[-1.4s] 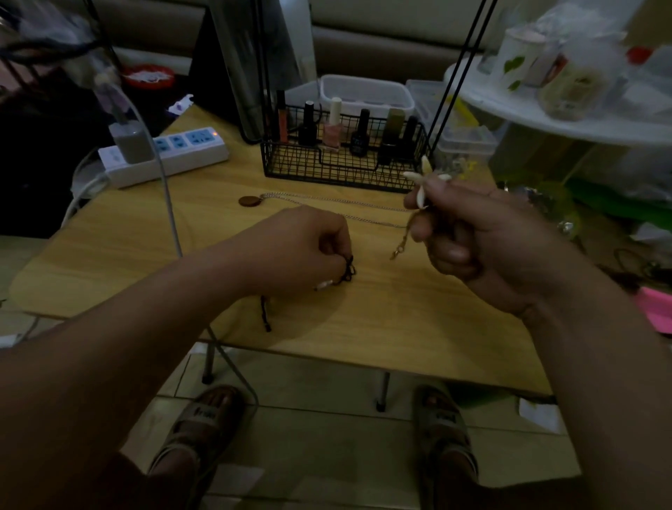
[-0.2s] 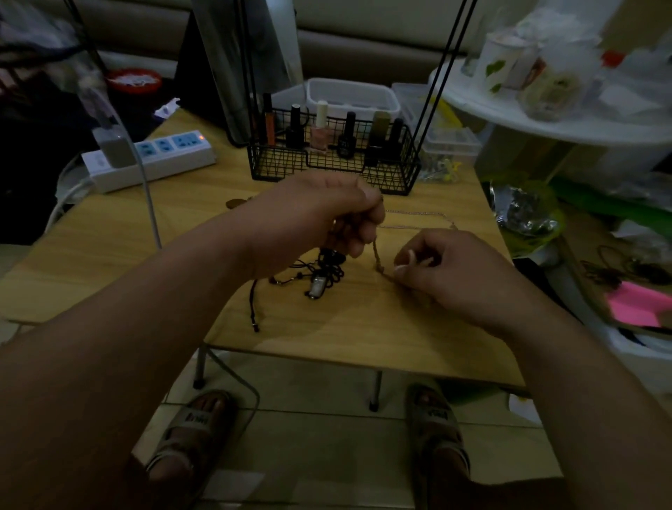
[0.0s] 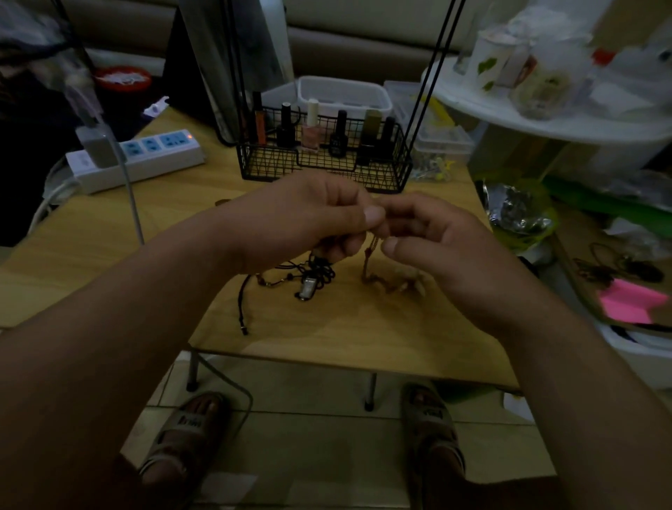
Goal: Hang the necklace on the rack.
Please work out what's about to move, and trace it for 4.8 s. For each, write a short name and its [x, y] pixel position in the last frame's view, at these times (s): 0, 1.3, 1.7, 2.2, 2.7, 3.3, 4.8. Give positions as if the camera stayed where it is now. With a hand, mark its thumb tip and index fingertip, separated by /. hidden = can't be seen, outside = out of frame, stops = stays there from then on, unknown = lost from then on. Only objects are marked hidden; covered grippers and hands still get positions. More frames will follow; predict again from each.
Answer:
chain necklace with white starfish pendant: [380, 279] [392, 286] [399, 291] [396, 284] [357, 305] [351, 303] [342, 296]
left hand: [369, 215]/[372, 236] [350, 213]/[375, 195] [354, 216]/[376, 194] [386, 210]/[400, 231] [394, 234]/[400, 239] [378, 219]/[387, 241] [372, 235]/[371, 240]
right hand: [386, 248]/[371, 215] [383, 241]/[380, 237] [381, 235]/[371, 244] [425, 179]/[413, 174] [425, 191]/[409, 192] [400, 222]/[394, 227] [387, 233]/[377, 242]

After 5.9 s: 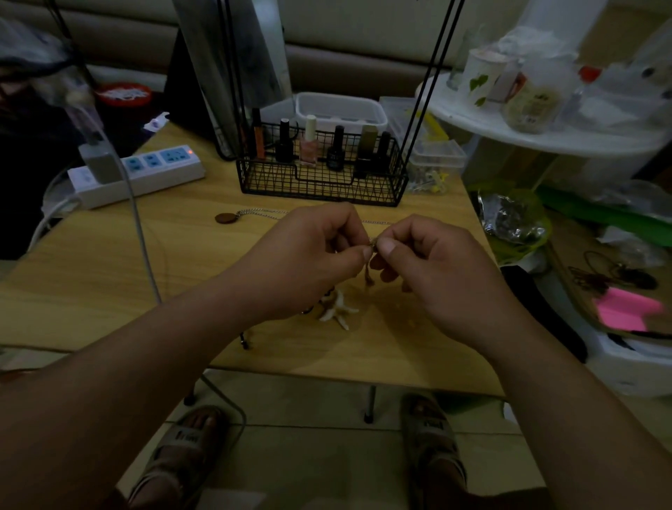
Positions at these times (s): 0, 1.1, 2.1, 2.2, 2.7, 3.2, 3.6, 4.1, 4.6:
chain necklace with white starfish pendant: [338, 307] [336, 307] [335, 307] [335, 308] [341, 300] [408, 311] [378, 244] [378, 232] [378, 242]
left hand: [366, 254]/[361, 257] [370, 242]/[369, 259] [365, 238]/[370, 234] [366, 244]/[373, 243] [365, 243]/[360, 245] [370, 240]/[368, 255] [362, 234]/[367, 239] [366, 235]/[366, 226] [372, 238]/[372, 245]
right hand: [384, 241]/[376, 251] [382, 247]/[374, 248] [377, 238]/[372, 245] [382, 236]/[374, 243] [382, 236]/[374, 249] [403, 235]/[379, 229] [384, 247]/[380, 253] [390, 230]/[386, 237] [386, 241]/[385, 248]

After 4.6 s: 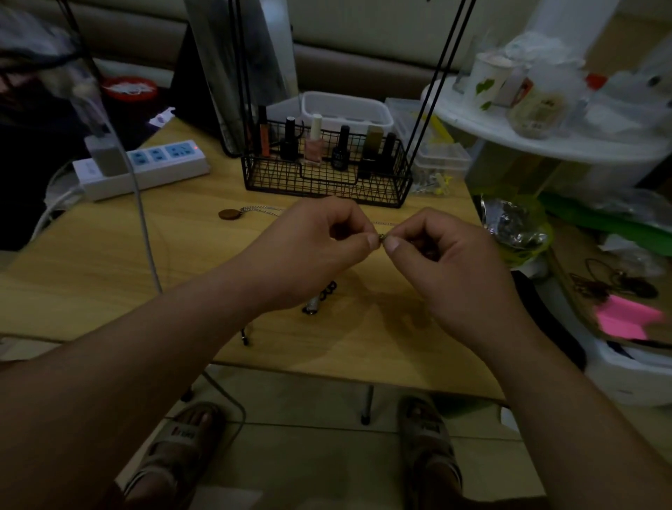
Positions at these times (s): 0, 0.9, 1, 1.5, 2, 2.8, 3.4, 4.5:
chain necklace with white starfish pendant: [382, 241] [376, 269] [369, 266] [383, 259] [381, 267] [386, 234] [384, 260] [393, 254]
left hand: [376, 237]/[376, 244] [381, 244]/[374, 250] [379, 243]/[374, 251] [373, 256]/[374, 262] [381, 249]/[379, 256] [371, 232]/[368, 243] [385, 252]/[388, 248] [385, 269]/[378, 253]
right hand: [390, 241]/[388, 248] [396, 238]/[390, 251] [396, 237]/[389, 252] [390, 252]/[383, 263] [398, 246]/[393, 257] [406, 232]/[390, 247] [398, 251]/[403, 254] [400, 261]/[404, 266]

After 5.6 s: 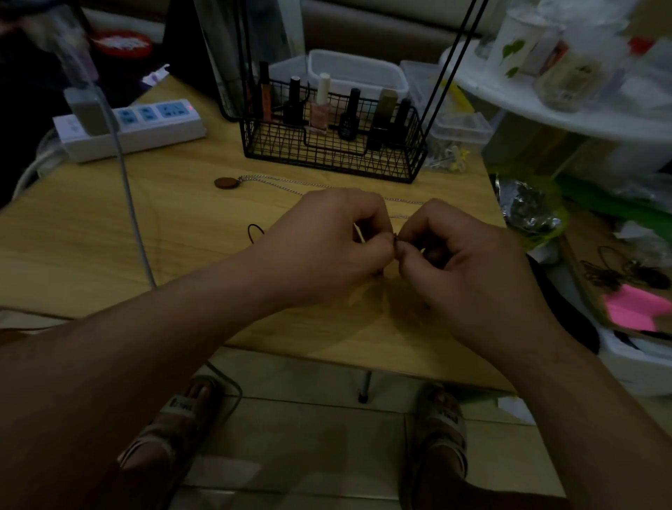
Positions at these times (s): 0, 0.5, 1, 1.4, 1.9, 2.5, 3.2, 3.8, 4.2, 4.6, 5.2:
chain necklace with white starfish pendant: [396, 244] [394, 270] [394, 256] [392, 267] [387, 282] [382, 271] [389, 262] [392, 270] [391, 272] [392, 274] [387, 269]
right hand: [398, 248]/[404, 251] [397, 262]/[404, 259] [416, 235]/[419, 240] [407, 240]/[410, 245] [393, 269]/[398, 272] [395, 249]/[395, 256] [408, 236]/[403, 241] [404, 238]/[402, 243] [407, 241]/[401, 243] [398, 249]/[400, 253] [400, 251]/[394, 242]

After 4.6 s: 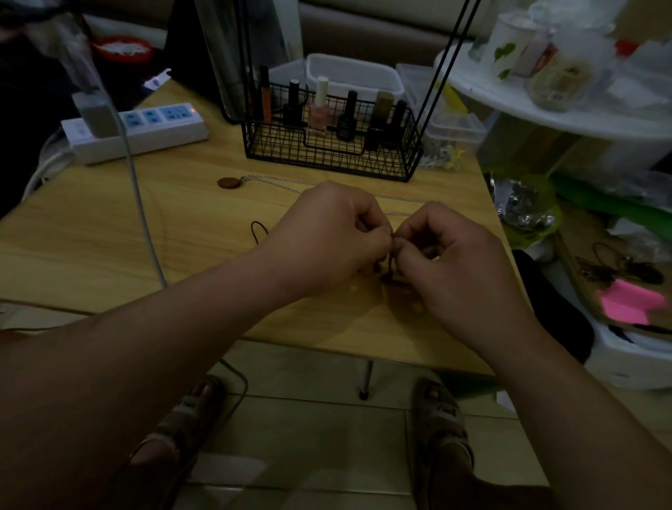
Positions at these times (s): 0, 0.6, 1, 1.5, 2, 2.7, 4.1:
chain necklace with white starfish pendant: [390, 267] [385, 263] [390, 248] [388, 244] [396, 247] [381, 255] [394, 240]
left hand: [389, 235]/[388, 241] [383, 236]/[382, 238] [382, 226]/[382, 235] [380, 219]/[382, 222] [387, 233]/[381, 231] [384, 234]/[388, 214] [385, 232]/[387, 241]
right hand: [395, 243]/[397, 246] [397, 245]/[391, 236] [415, 229]/[400, 233] [399, 238]/[398, 247] [423, 229]/[428, 236] [391, 244]/[385, 248] [402, 236]/[401, 238]

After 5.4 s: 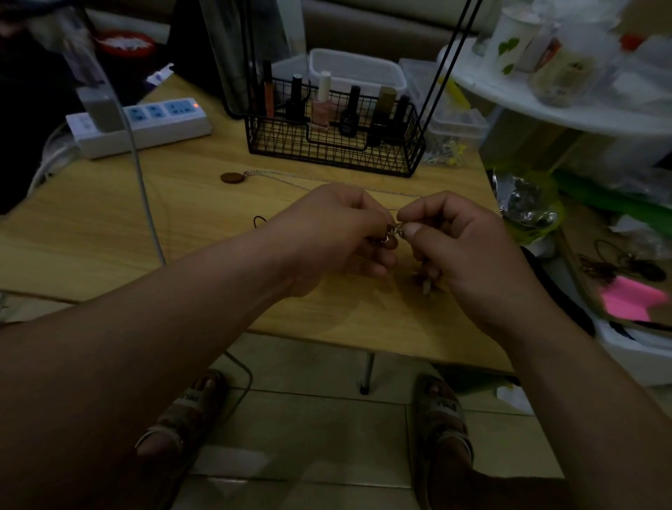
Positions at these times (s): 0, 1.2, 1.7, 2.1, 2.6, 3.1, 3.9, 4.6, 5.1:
chain necklace with white starfish pendant: [394, 233] [408, 222] [418, 283] [444, 294] [458, 298] [462, 299] [459, 294] [443, 290] [437, 288]
left hand: [385, 226]/[390, 228] [391, 215]/[400, 233] [384, 198]/[381, 205] [375, 218]/[385, 212] [382, 216]/[393, 212] [408, 221]/[421, 209] [416, 244]/[409, 238] [407, 228]/[409, 235] [403, 232]/[398, 241]
right hand: [407, 225]/[401, 217] [417, 209]/[411, 227] [425, 222]/[412, 228] [458, 198]/[446, 233] [471, 197]/[446, 234] [457, 243]/[446, 250] [440, 242]/[435, 244] [420, 230]/[418, 234] [416, 235]/[410, 238]

